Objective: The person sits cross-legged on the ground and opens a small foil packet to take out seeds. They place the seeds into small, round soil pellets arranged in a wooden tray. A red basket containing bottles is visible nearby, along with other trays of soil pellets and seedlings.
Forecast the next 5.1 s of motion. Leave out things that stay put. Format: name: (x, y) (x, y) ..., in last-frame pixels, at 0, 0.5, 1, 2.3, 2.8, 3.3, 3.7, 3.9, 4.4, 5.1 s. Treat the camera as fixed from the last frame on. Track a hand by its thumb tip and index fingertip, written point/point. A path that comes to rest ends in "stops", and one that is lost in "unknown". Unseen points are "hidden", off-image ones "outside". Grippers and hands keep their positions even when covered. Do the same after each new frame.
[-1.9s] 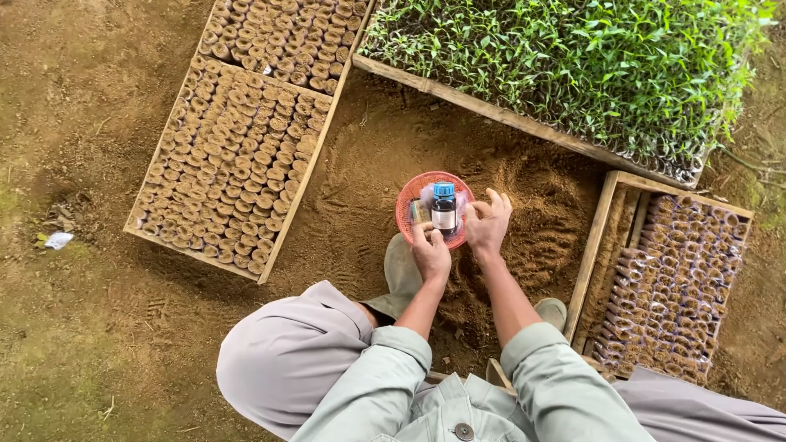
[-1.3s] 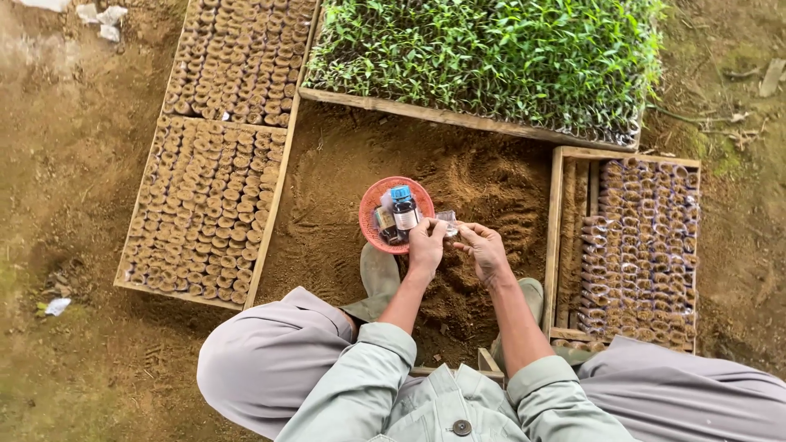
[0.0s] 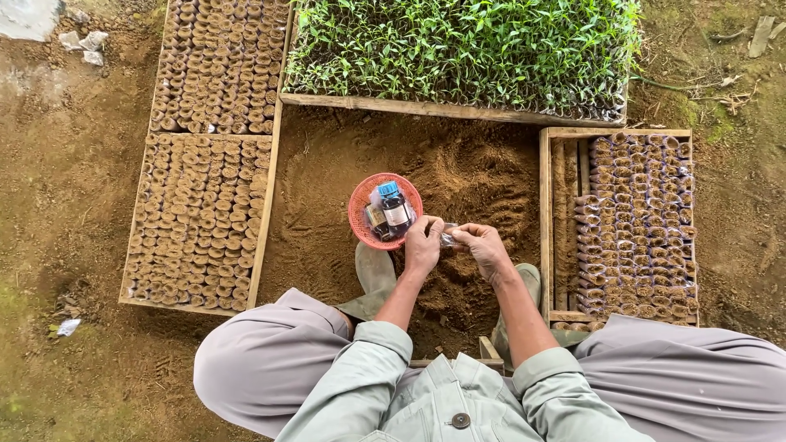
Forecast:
small clear plastic seedling bag: (447, 236) (457, 219) (462, 219) (465, 188) (475, 190) (477, 194) (459, 194) (454, 194) (455, 194) (461, 195)
left hand: (440, 221)/(443, 226) (460, 233)/(456, 223) (460, 226)/(466, 223) (458, 182)/(459, 190) (464, 179)/(464, 187) (466, 182)/(468, 190) (448, 188)/(451, 195) (442, 188)/(446, 195) (442, 188)/(447, 195) (450, 190)/(453, 196)
right hand: (453, 232)/(453, 233) (460, 224)/(461, 225) (463, 224)/(464, 221) (466, 193)/(468, 176) (480, 189)/(480, 182) (489, 190)/(489, 189) (467, 220)/(474, 208) (453, 237)/(455, 219) (482, 199)/(482, 194) (481, 192)/(473, 184)

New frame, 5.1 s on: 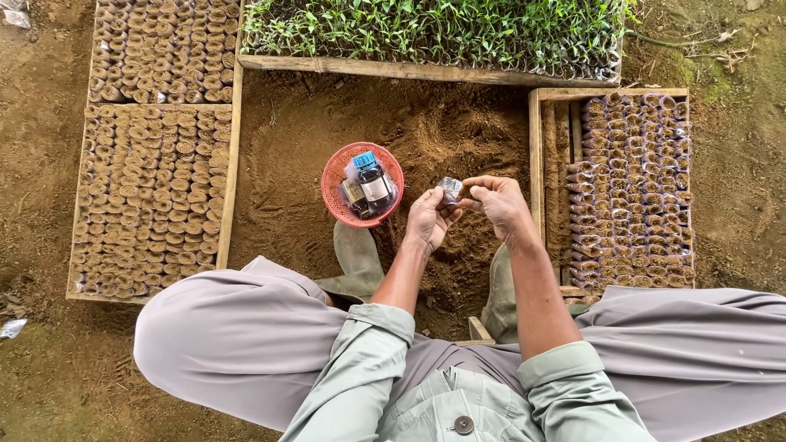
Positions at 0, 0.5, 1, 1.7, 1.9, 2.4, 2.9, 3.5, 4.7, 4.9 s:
left hand: (437, 185)/(440, 192) (435, 185)/(440, 191) (436, 186)/(442, 191) (444, 184)/(449, 189) (450, 184)/(451, 188) (448, 182)/(449, 186) (455, 186)/(458, 186) (438, 180)/(442, 177) (434, 181)/(434, 174) (434, 181)/(435, 174)
right hand: (473, 190)/(464, 182) (475, 189)/(465, 181) (472, 189)/(465, 180) (465, 181)/(462, 180) (462, 186)/(458, 186) (462, 186)/(461, 185) (461, 188)/(465, 194) (462, 196)/(465, 198) (449, 238)/(446, 216) (454, 221)/(450, 219)

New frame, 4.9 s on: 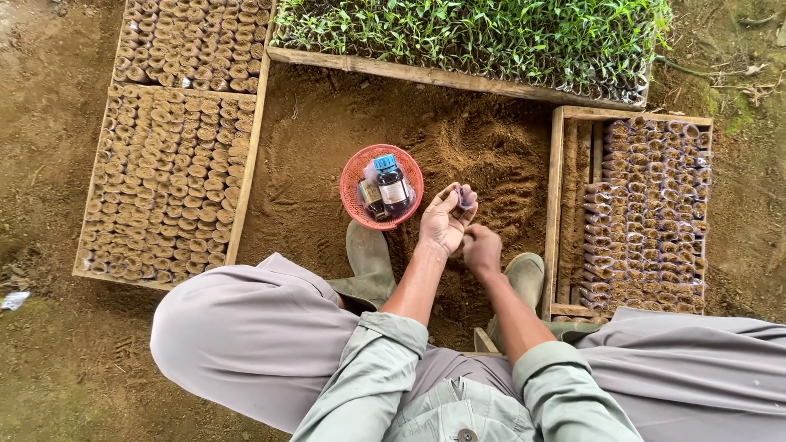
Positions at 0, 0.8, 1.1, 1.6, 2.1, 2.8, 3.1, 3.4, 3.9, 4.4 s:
left hand: (452, 191)/(454, 184) (456, 190)/(456, 182) (458, 190)/(458, 182) (458, 190)/(459, 182) (461, 190)/(462, 183) (461, 193)/(462, 187) (460, 192)/(460, 187) (461, 192)/(465, 198) (462, 193)/(460, 191) (460, 193)/(458, 192)
right hand: (467, 232)/(463, 230) (478, 197)/(475, 189) (481, 199)/(472, 192) (487, 192)/(482, 184) (475, 199)/(476, 201) (479, 196)/(480, 199) (483, 202)/(480, 203) (485, 203)/(482, 205) (485, 195)/(488, 208) (479, 215)/(481, 211)

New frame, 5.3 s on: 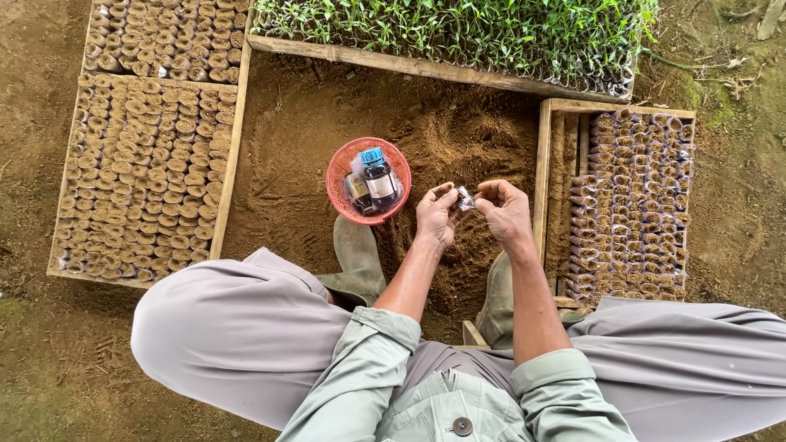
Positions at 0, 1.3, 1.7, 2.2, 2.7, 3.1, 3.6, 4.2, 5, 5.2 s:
small clear plastic seedling bag: (464, 199) (462, 199) (462, 199) (463, 195) (469, 194) (468, 197) (469, 195) (450, 197) stops
left hand: (453, 188)/(448, 184) (445, 187)/(457, 194) (455, 189)/(455, 192) (453, 189)/(459, 186) (454, 188)/(455, 179) (456, 188)/(460, 184) (460, 186)/(459, 190) (435, 186)/(439, 190) stops
right hand: (477, 202)/(480, 188) (468, 191)/(468, 193) (466, 201)/(473, 190) (474, 186)/(481, 192) (482, 195)/(485, 185) (469, 189)/(474, 184) (471, 192)/(474, 190) (480, 204)/(478, 205) (470, 225)/(471, 222) (489, 196)/(484, 197)

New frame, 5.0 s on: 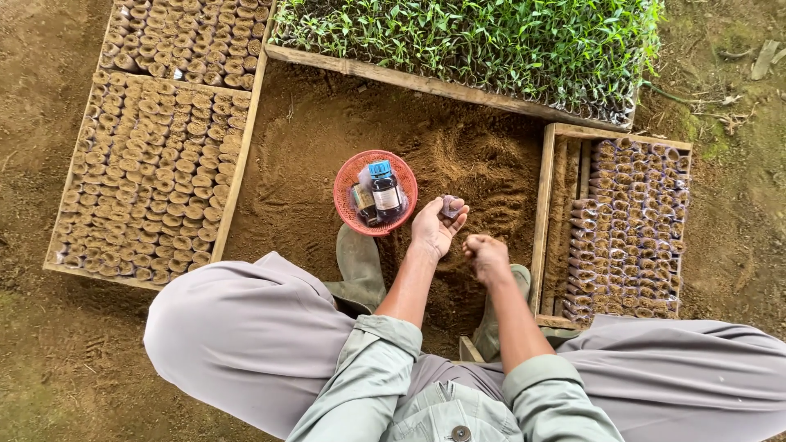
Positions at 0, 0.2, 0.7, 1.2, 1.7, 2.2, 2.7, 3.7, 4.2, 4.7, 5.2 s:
small clear plastic seedling bag: (451, 207) (454, 209) (455, 210) (456, 211) (458, 219) (464, 216) (473, 215) (471, 209) (466, 205) (450, 194) (449, 194)
left hand: (435, 197)/(442, 199) (439, 198)/(446, 198) (444, 198)/(448, 200) (445, 199)/(448, 201) (451, 201)/(461, 208) (453, 203)/(463, 203) (463, 200)/(474, 194) (457, 193)/(471, 193) (452, 193)/(465, 191) (434, 188)/(451, 181) (431, 189)/(448, 182)
right hand: (471, 239)/(471, 236) (492, 211)/(487, 212) (474, 198)/(469, 196) (475, 199)/(472, 195) (465, 222)/(462, 216) (473, 215)/(470, 213) (478, 206)/(475, 199) (474, 201)/(484, 185) (471, 213)/(471, 210) (498, 222)/(506, 213) (462, 238)/(461, 233)

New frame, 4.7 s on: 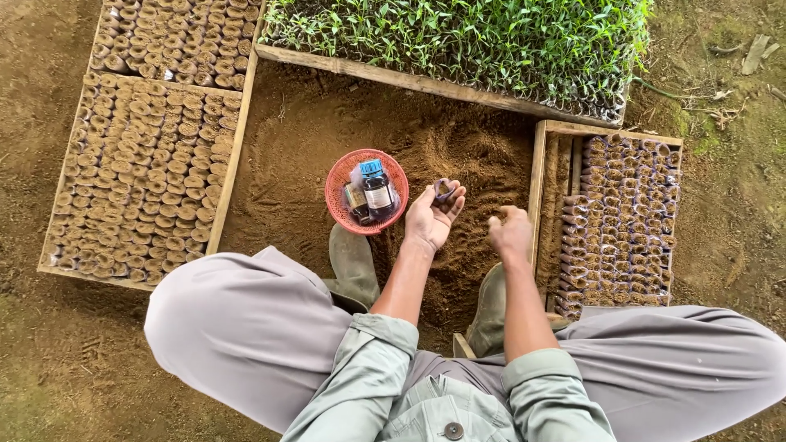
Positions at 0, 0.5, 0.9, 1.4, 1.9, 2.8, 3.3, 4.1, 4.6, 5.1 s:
small clear plastic seedling bag: (443, 192) (442, 191) (444, 194) (449, 198) (452, 196) (453, 198) (454, 197) (454, 198) (456, 203) (448, 194)
left hand: (427, 186)/(444, 179) (424, 187)/(441, 180) (423, 183)/(442, 178) (433, 184)/(448, 182) (436, 185)/(450, 182) (440, 186)/(456, 190) (443, 184)/(451, 185) (440, 182)/(454, 175) (443, 189)/(458, 190) (435, 183)/(445, 175)
right hand: (491, 220)/(499, 211) (455, 236)/(455, 231) (482, 208)/(480, 206) (468, 187)/(462, 182) (467, 192)/(460, 187) (464, 197)/(459, 189) (453, 206)/(453, 200) (461, 198)/(467, 183) (458, 201)/(457, 198) (486, 214)/(499, 202)

